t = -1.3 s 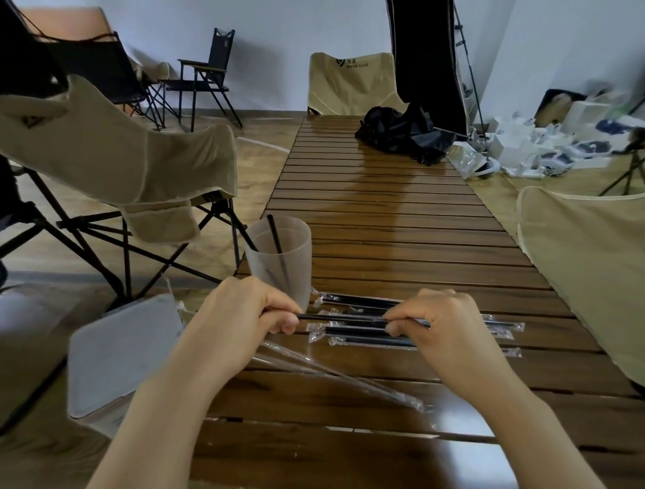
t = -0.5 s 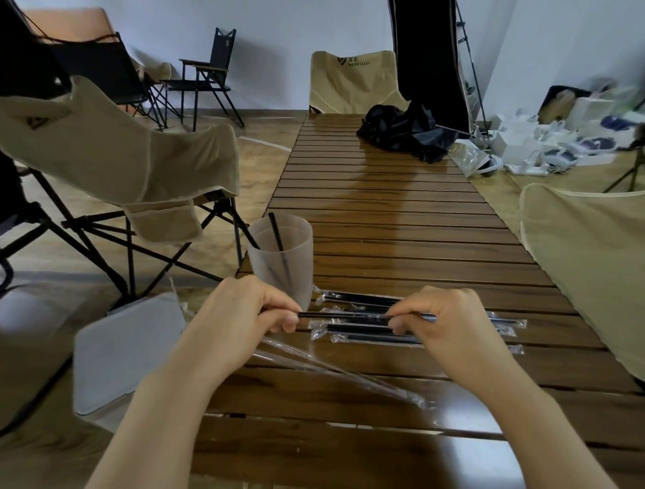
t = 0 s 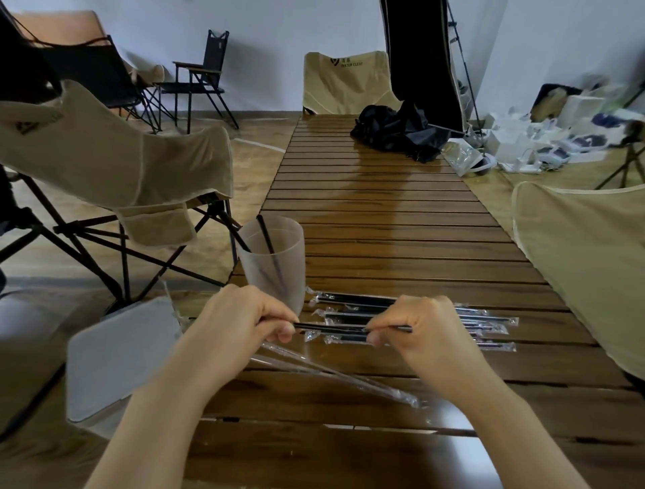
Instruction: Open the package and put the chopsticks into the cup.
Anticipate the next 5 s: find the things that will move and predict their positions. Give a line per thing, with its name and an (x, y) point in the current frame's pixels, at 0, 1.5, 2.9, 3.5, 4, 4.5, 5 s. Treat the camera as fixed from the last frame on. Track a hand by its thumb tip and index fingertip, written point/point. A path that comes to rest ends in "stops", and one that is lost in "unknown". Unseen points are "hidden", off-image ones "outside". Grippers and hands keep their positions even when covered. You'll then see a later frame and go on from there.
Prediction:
black chopstick: (333, 328) (331, 323) (348, 327) (359, 326) (368, 324) (379, 318) (395, 292)
clear plastic wrapper: (310, 327) (297, 322) hidden hidden hidden (200, 330) (272, 341)
left hand: (297, 322)/(308, 321) (281, 321)/(290, 320) (319, 326)/(321, 325) (324, 322)/(326, 324) (325, 320)/(328, 318) (317, 319)/(321, 320) (367, 345)/(382, 333)
right hand: (372, 330)/(361, 338) (383, 326)/(378, 333) (375, 324)/(366, 328) (372, 327)/(367, 322) (368, 330)/(363, 319) (390, 319)/(380, 315) (403, 300)/(399, 289)

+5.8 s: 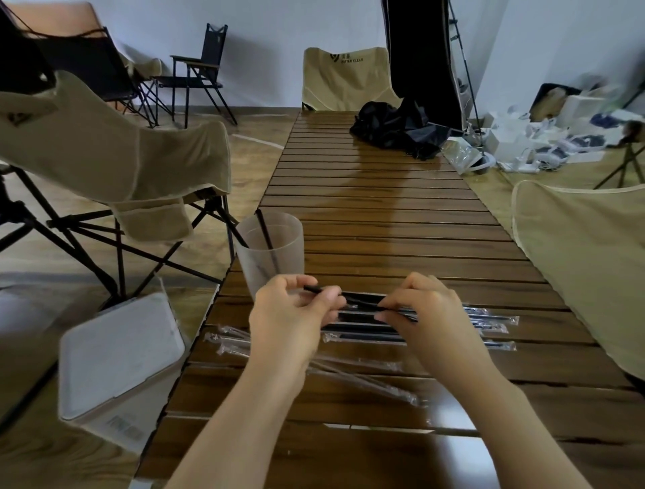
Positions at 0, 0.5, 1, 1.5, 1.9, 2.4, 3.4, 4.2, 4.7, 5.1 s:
black chopstick: (365, 300) (322, 275) (253, 234) (280, 250) stops
black chopstick in clear wrapper: (398, 340) (410, 340) (404, 339) (406, 346) (391, 346) (346, 395) (346, 336) (361, 322) (358, 333) (352, 322)
right hand: (379, 312)/(374, 304) (406, 345)/(400, 322) (409, 346)/(399, 327) (405, 342)/(401, 340) (393, 343)/(389, 342) (364, 345)/(367, 337) (376, 337)/(373, 332) (410, 321)/(418, 342) (402, 326)/(411, 358) (403, 313)/(391, 314)

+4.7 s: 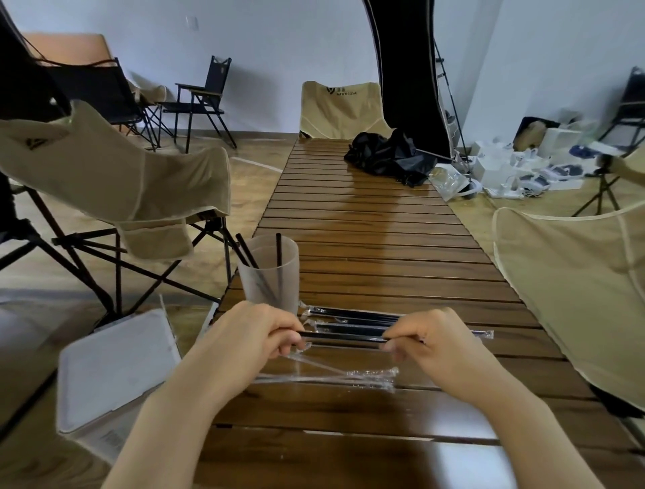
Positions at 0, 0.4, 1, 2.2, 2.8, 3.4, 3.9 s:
black chopstick in clear wrapper: (343, 337) (338, 326) (331, 328) (336, 332) (337, 332) stops
left hand: (300, 329)/(310, 340) (295, 312)/(298, 328) (287, 308)/(290, 326) (298, 329)/(306, 321) (285, 332)/(285, 336) (297, 339)/(295, 344) (298, 341)/(295, 347)
right hand: (386, 338)/(392, 365) (386, 326)/(376, 327) (373, 337)/(371, 338) (379, 334)/(372, 342) (399, 328)/(393, 334) (398, 330)/(394, 331) (397, 332)/(390, 341)

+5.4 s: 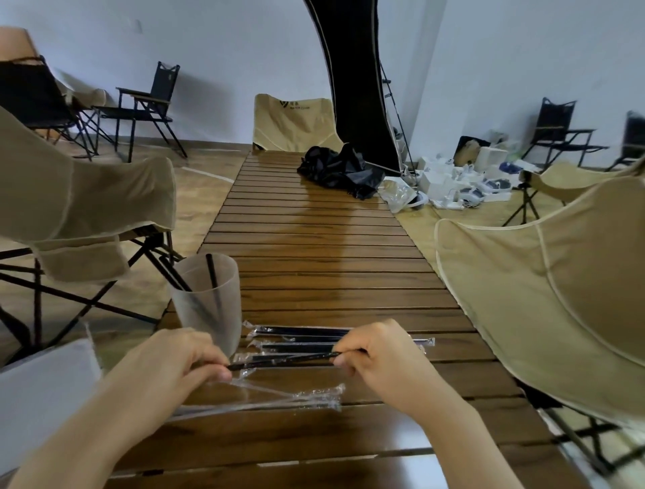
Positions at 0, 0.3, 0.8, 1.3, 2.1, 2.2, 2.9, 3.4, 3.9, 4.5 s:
left hand: (241, 375)/(239, 379) (245, 365)/(241, 371) (241, 363)/(242, 364) (242, 367)/(242, 374) (244, 370)/(247, 366) (245, 368)/(246, 369) (248, 360)/(251, 361) (256, 366)/(261, 363) (266, 366)/(264, 356) (272, 361)/(269, 365)
right hand: (334, 351)/(341, 379) (322, 353)/(313, 342) (338, 346)/(333, 344) (345, 345)/(333, 349) (348, 346)/(338, 349) (346, 346)/(336, 348) (347, 348)/(345, 365) (343, 350)/(338, 361) (317, 350)/(304, 345) (312, 355)/(298, 356)

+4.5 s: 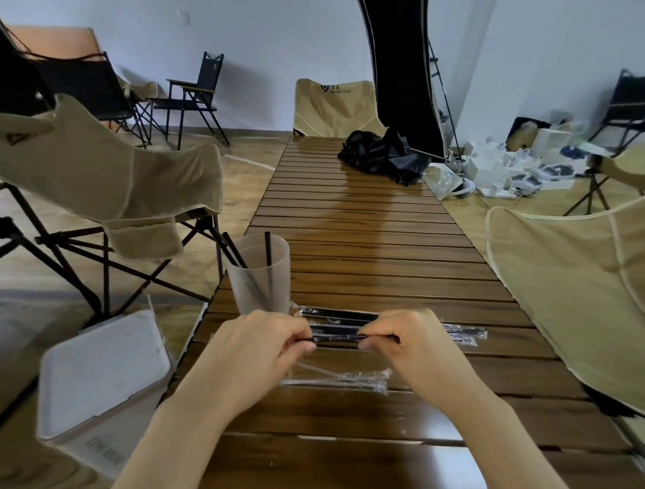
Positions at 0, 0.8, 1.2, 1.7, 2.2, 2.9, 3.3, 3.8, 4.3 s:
black chopstick in clear wrapper: (338, 338) (338, 343) (335, 352) (337, 350) (330, 346) stops
left hand: (324, 340)/(320, 344) (311, 342)/(310, 345) (333, 345)/(332, 355) (326, 346)/(325, 361) (303, 343)/(296, 363) (304, 354)/(296, 379) (303, 346)/(306, 337) (302, 339)/(304, 340) (300, 345)/(303, 351)
right hand: (361, 337)/(348, 337) (373, 338)/(365, 349) (337, 353)/(323, 347) (352, 345)/(339, 352) (360, 349)/(349, 346) (369, 340)/(359, 351) (369, 340)/(356, 349) (365, 341)/(352, 350) (367, 343)/(356, 340)

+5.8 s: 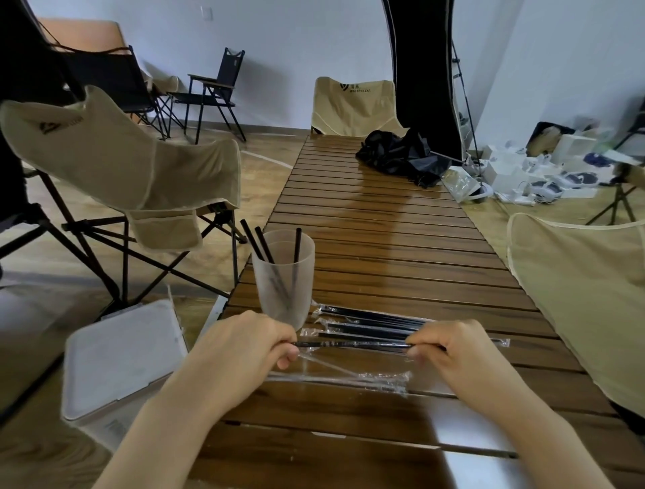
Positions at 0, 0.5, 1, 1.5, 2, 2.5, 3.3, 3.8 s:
black chopstick in clear wrapper: (353, 345) (354, 352) (371, 341) (360, 343) (355, 337) (349, 336) (335, 310) (339, 328)
left hand: (304, 342)/(298, 361) (314, 350)/(307, 370) (337, 347)/(332, 338) (335, 335)/(329, 340) (315, 330)/(306, 340) (292, 323)/(285, 333) (260, 319)/(254, 329) (287, 321)/(280, 331)
right hand: (408, 348)/(402, 360) (399, 350)/(384, 351) (387, 340)/(375, 348) (380, 346)/(370, 358) (396, 342)/(391, 357) (402, 347)/(397, 359) (407, 354)/(412, 308) (392, 340)/(390, 331)

